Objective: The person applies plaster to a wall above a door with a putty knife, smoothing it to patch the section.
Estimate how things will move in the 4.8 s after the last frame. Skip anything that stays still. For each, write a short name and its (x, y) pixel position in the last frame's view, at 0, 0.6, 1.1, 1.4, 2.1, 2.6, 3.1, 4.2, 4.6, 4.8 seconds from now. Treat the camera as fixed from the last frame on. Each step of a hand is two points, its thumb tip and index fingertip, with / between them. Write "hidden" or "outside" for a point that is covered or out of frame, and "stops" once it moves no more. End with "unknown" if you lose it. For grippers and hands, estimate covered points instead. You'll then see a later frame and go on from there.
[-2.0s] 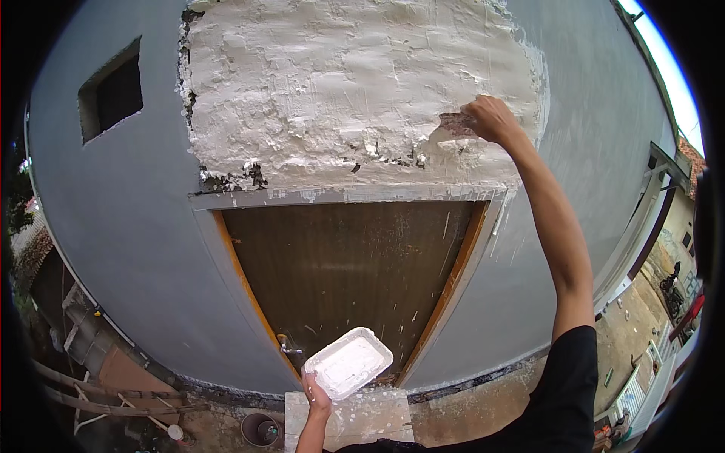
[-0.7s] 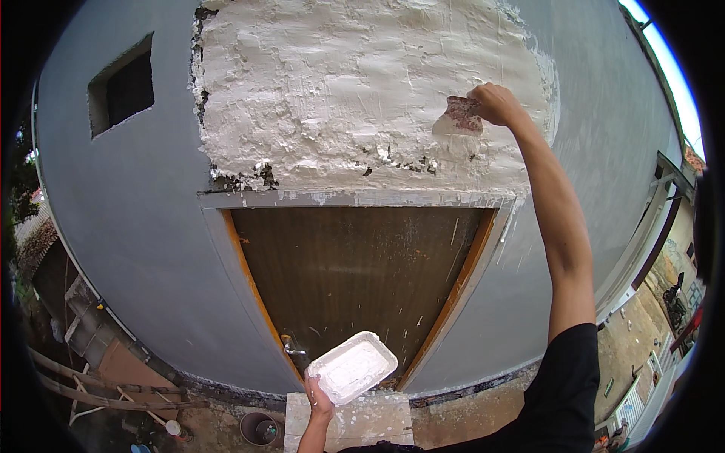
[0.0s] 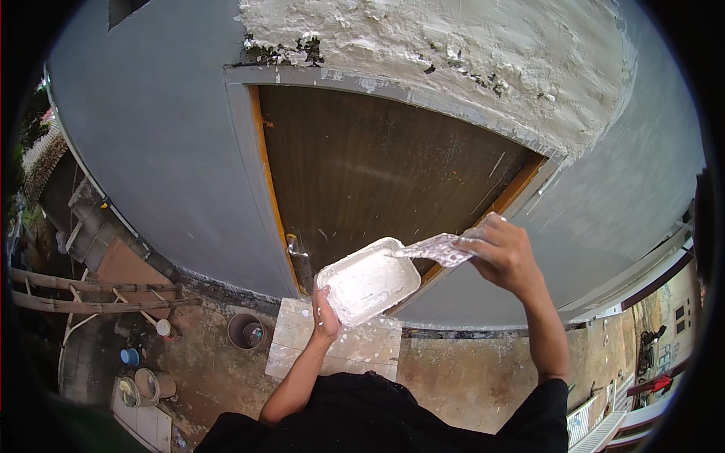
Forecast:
white plastic plaster tray: (368, 281) (375, 293) (383, 295) (388, 298) (394, 294) (388, 288) (383, 289) (361, 272) stops
red plaster-covered putty knife: (437, 249) (404, 313) (391, 317) (386, 309) (396, 291) (408, 279) (511, 194) outside outside outside
left hand: (322, 288)/(333, 272) (331, 297)/(341, 280) (337, 298)/(351, 284) (345, 300)/(356, 283) (349, 295)/(363, 283) (349, 287)/(361, 274) (340, 286)/(354, 277) (318, 273)/(331, 259) (320, 273)/(331, 259) unknown
right hand: (469, 253)/(458, 244) (427, 322)/(418, 318) (416, 331)/(412, 324) (411, 324)/(411, 319) (417, 314)/(411, 302) (426, 303)/(419, 293) (525, 224)/(525, 208) outside outside outside

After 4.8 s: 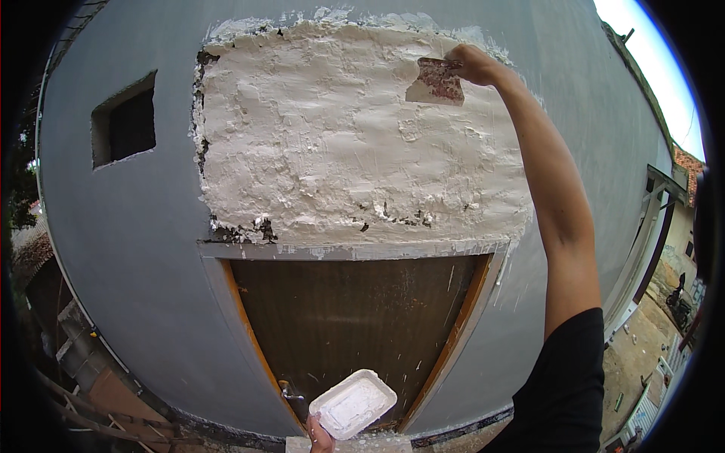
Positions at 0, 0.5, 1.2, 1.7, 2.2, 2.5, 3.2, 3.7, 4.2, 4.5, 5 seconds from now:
white plastic plaster tray: (352, 404) (353, 404) (358, 404) (375, 407) (379, 413) (378, 416) (377, 419) (374, 420) (374, 418) stops
red plaster-covered putty knife: (437, 83) (422, 107) (410, 272) (397, 423) (401, 437) (420, 416) (419, 400) (420, 404) (414, 419) (402, 433) (396, 439)
right hand: (450, 71)/(449, 67) (433, 98)/(430, 92) (439, 269)/(433, 261) (425, 429)/(411, 425) (424, 443)/(413, 440) (443, 422)/(437, 415) (435, 402)/(435, 394) (435, 401)/(437, 397) (431, 413)/(426, 411) (419, 425)/(416, 423) (411, 434)/(404, 432)

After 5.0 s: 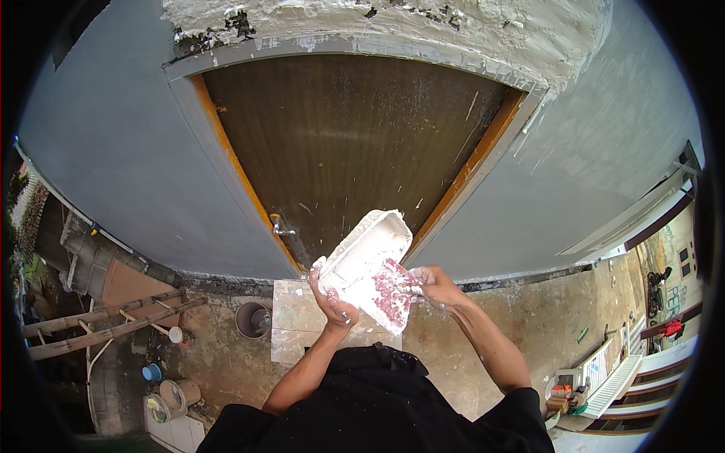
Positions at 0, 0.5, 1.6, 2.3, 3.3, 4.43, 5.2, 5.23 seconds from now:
white plastic plaster tray: (365, 256) (365, 258) (365, 261) (365, 256) (380, 263) (367, 259) (375, 264) (377, 264)
red plaster-covered putty knife: (387, 293) (431, 253) (397, 271) (386, 289) (396, 289) (415, 246) (479, 121) (483, 102)
left hand: (334, 295)/(317, 263) (337, 287)/(321, 259) (349, 289)/(326, 262) (336, 289)/(318, 259) (331, 273)/(345, 256) (330, 262)/(344, 249) (329, 270)/(340, 257) (329, 270)/(340, 257)
right hand: (406, 289)/(398, 285) (453, 252)/(452, 251) (407, 274)/(407, 267) (406, 287)/(396, 280) (424, 291)/(409, 280) (444, 258)/(446, 257) (513, 163)/(519, 158) (517, 143)/(521, 137)

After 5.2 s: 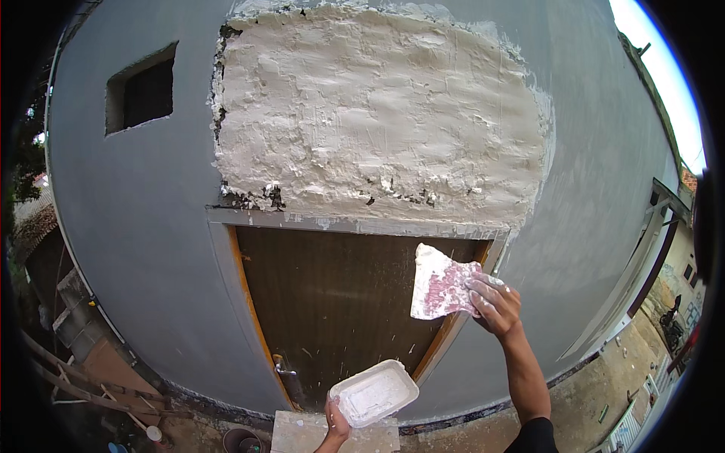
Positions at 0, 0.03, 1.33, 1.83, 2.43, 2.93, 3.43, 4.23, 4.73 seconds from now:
white plastic plaster tray: (374, 393) (375, 393) (353, 382) (354, 382) (350, 382) (352, 383) (348, 383) (351, 386) (358, 386)
red plaster-covered putty knife: (443, 283) (445, 270) (367, 155) (376, 135) (362, 157) (364, 152) (358, 142) (365, 127) (376, 126)
left hand: (334, 398)/(344, 388) (333, 398)/(343, 388) (318, 392)/(322, 379) (318, 392)/(322, 379) (314, 392)/(318, 379) (316, 392)/(321, 378) (313, 392)/(317, 380) (313, 393)/(321, 381) (317, 391)/(330, 380)
right hand: (469, 306)/(472, 302) (470, 293)/(471, 288) (380, 138)/(379, 134) (394, 125)/(393, 117) (370, 137)/(369, 137) (376, 137)/(374, 129) (368, 119)/(367, 118) (374, 105)/(375, 106) (396, 113)/(395, 102)

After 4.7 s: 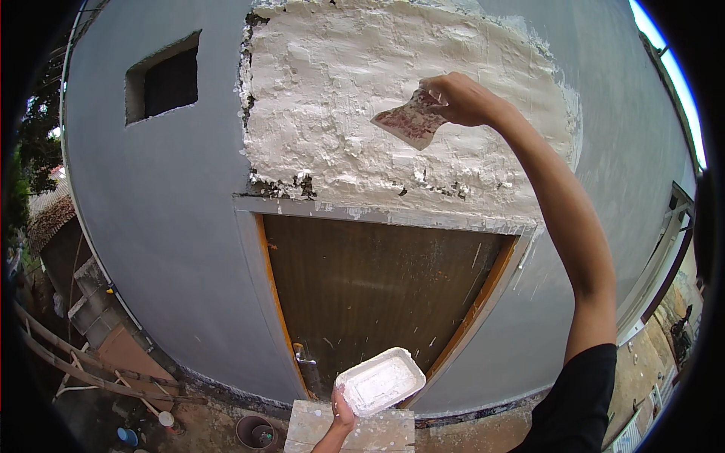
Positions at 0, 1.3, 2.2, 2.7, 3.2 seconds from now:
red plaster-covered putty knife: (411, 120) (369, 154) (379, 153) (396, 80) (398, 156)
right hand: (431, 107)/(430, 96) (372, 143)/(369, 138) (384, 136)/(375, 130) (408, 70)/(400, 63) (405, 143)/(404, 136)

